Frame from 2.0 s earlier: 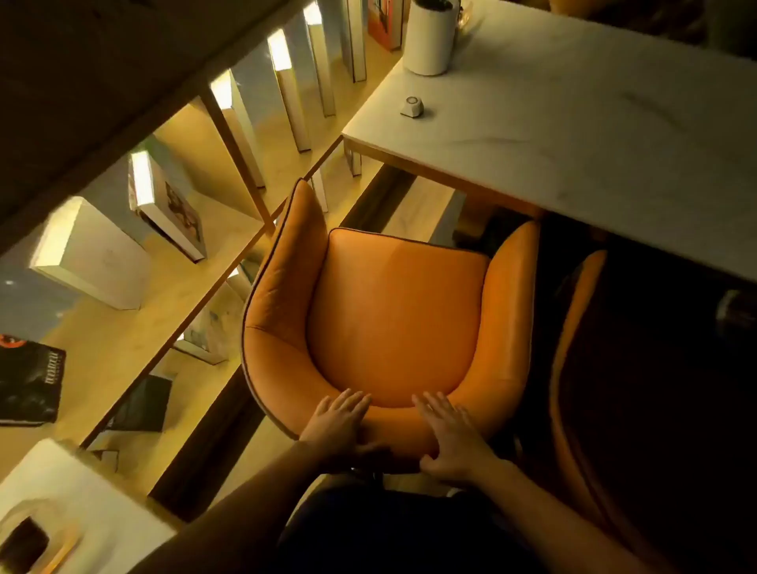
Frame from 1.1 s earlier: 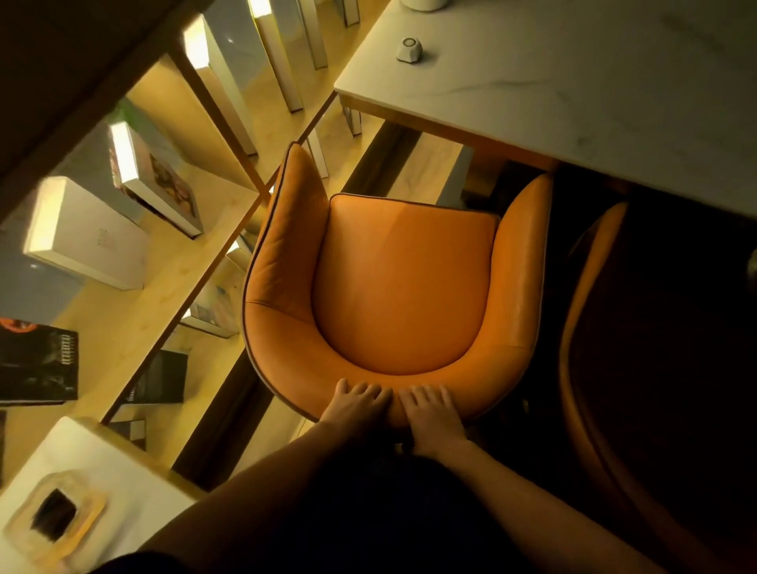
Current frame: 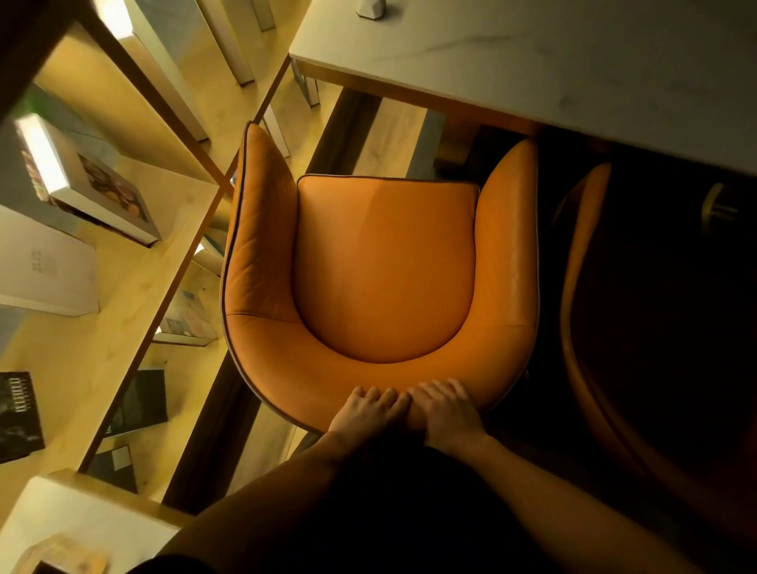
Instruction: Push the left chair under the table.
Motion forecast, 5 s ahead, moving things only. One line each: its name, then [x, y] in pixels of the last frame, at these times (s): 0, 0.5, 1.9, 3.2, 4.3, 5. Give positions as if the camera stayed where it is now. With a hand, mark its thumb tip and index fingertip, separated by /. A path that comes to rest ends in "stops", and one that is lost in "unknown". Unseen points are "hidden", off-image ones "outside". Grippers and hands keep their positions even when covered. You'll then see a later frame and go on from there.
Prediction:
orange leather chair: [382, 286] [383, 282] [385, 285] [380, 285] [366, 249] [363, 253]
left hand: [395, 417]/[405, 386] [393, 417]/[405, 387] [350, 415]/[362, 372] [347, 416]/[362, 384] [313, 382]/[329, 358] [322, 367]/[336, 342]
right hand: [405, 435]/[406, 386] [402, 434]/[407, 385] [457, 431]/[430, 373] [453, 439]/[424, 392] [377, 381]/[402, 379] [393, 404]/[388, 350]

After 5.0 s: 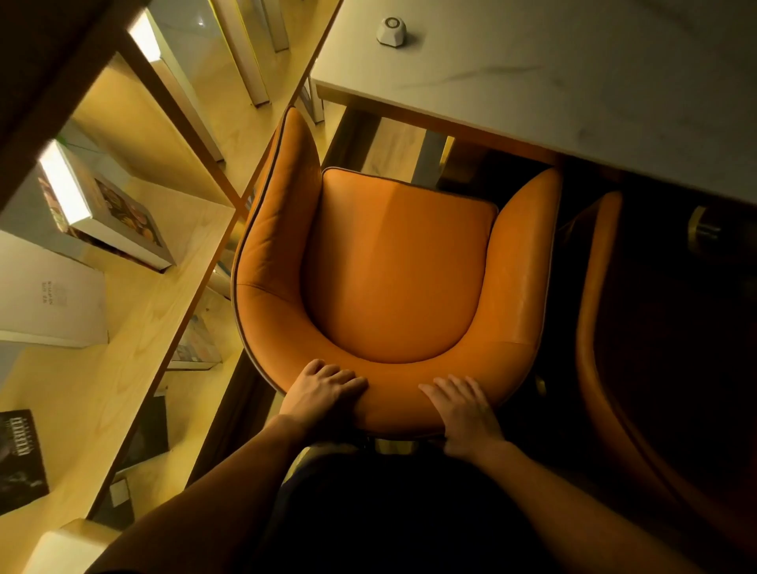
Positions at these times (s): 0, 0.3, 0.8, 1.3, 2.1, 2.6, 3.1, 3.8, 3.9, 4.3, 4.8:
orange leather chair: [393, 282] [398, 291] [431, 286] [427, 266] [416, 247] [412, 237] [410, 226] [402, 257] [398, 257] [389, 235] [386, 214]
left hand: [355, 401]/[368, 373] [364, 418]/[371, 373] [412, 431]/[399, 391] [404, 424]/[402, 391] [397, 414]/[395, 380] [388, 397]/[391, 365] [389, 391]/[392, 361] [392, 382]/[373, 349] [384, 370]/[368, 351] [372, 353]/[362, 354] [366, 355]/[363, 349]
right hand: [429, 437]/[420, 381] [434, 437]/[424, 378] [434, 427]/[423, 379] [437, 432]/[423, 389] [417, 414]/[414, 381] [419, 405]/[409, 368] [420, 403]/[409, 361] [397, 390]/[411, 351] [399, 373]/[409, 351] [411, 359]/[412, 358] [417, 357]/[413, 354]

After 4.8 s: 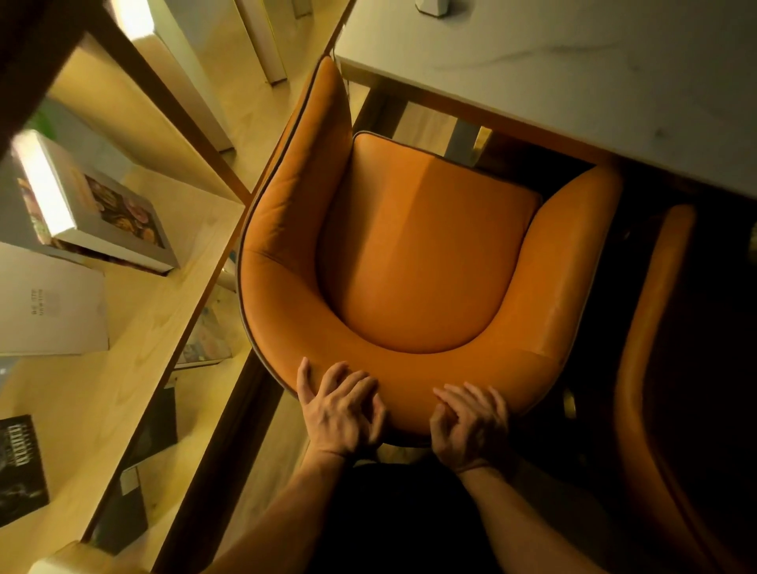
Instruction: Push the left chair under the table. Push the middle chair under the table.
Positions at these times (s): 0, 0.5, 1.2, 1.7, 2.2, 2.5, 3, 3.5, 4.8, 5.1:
orange leather chair: [418, 260] [421, 249] [425, 234] [426, 231] [427, 230] [424, 233] [408, 232] stops
orange leather chair: [700, 385] [700, 385] [700, 385] [700, 385] [700, 385] [700, 385] [700, 385] [700, 385] [707, 426] [703, 422]
left hand: [380, 397]/[378, 386] [390, 372]/[387, 364] [400, 343]/[397, 337] [399, 341]/[395, 337] [398, 333]/[394, 332] [429, 358]/[404, 331] [534, 424]/[516, 373] [599, 475]/[591, 424] outside outside
right hand: [438, 403]/[434, 394] [450, 379]/[445, 369] [460, 348]/[458, 335] [458, 352]/[452, 345] [458, 352]/[453, 347] [468, 361]/[462, 340] [564, 416]/[567, 377] [650, 502]/[666, 466] outside outside

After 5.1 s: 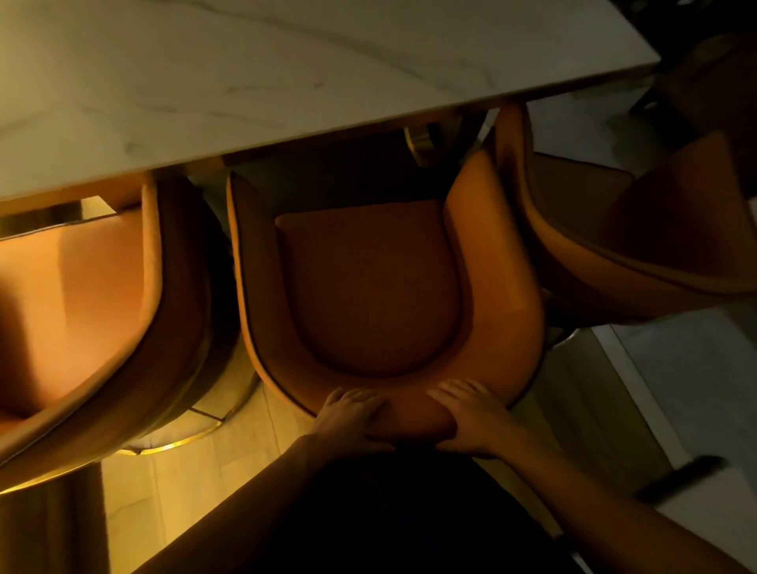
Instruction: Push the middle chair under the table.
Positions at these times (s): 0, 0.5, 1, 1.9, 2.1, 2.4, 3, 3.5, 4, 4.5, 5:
orange leather chair: [384, 302] [384, 303] [383, 303] [380, 297] [377, 295] [370, 290] [369, 282] [369, 280] [367, 276] [360, 277] [360, 277]
left hand: [392, 445]/[385, 390] [435, 444]/[401, 389] [451, 440]/[414, 392] [427, 432]/[408, 387] [423, 421]/[409, 377] [419, 408]/[407, 365] [453, 394]/[410, 361] [453, 394]/[409, 365] [467, 389]/[410, 357] [509, 365]/[459, 337] [488, 362]/[464, 353]
right hand: [431, 445]/[427, 386] [450, 439]/[434, 384] [465, 431]/[445, 378] [467, 419]/[446, 371] [466, 405]/[445, 361] [464, 389]/[442, 347] [461, 387]/[441, 347] [462, 387]/[441, 346] [469, 385]/[439, 343] [510, 340]/[473, 315] [505, 327]/[468, 313]

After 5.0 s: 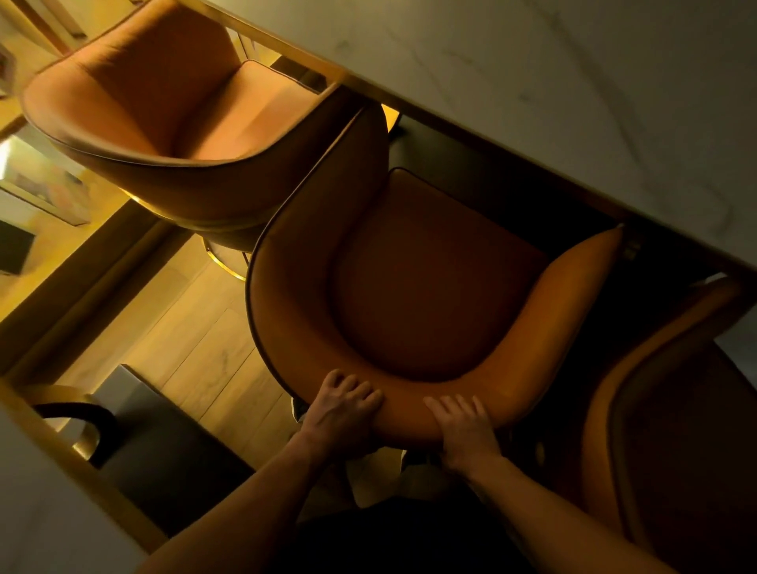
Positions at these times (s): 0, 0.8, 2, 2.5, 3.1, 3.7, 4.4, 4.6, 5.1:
orange leather chair: [420, 286] [384, 278] [399, 270] [393, 273] [393, 277] [379, 273] [378, 272] [378, 270] [388, 264]
left hand: [376, 435]/[373, 406] [311, 422]/[321, 383] [340, 415]/[346, 374] [340, 414]/[345, 374] [342, 418]/[349, 367] [265, 380]/[303, 335] [277, 358]/[304, 334] [284, 354]/[308, 331] [304, 352]/[325, 329]
right hand: [440, 439]/[425, 389] [370, 437]/[366, 385] [404, 421]/[388, 376] [397, 429]/[387, 372] [393, 435]/[390, 375] [333, 415]/[364, 368] [321, 395]/[340, 356] [326, 391]/[341, 354] [354, 385]/[360, 351]

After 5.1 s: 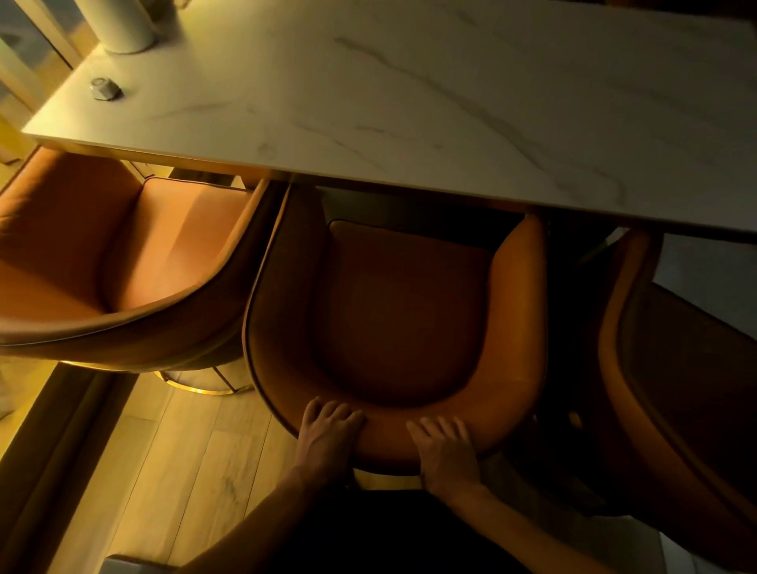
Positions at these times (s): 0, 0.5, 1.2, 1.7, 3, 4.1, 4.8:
orange leather chair: [396, 327] [405, 304] [406, 282] [406, 278] [406, 280] [408, 281] [425, 285]
left hand: [358, 447]/[367, 414] [369, 425]/[382, 392] [370, 409]/[381, 368] [372, 398]/[386, 363] [367, 398]/[382, 364] [378, 402]/[386, 357] [451, 412]/[428, 358]
right hand: [417, 455]/[406, 419] [437, 420]/[421, 385] [432, 398]/[422, 359] [431, 392]/[423, 360] [427, 396]/[419, 363] [436, 395]/[424, 354] [471, 399]/[468, 355]

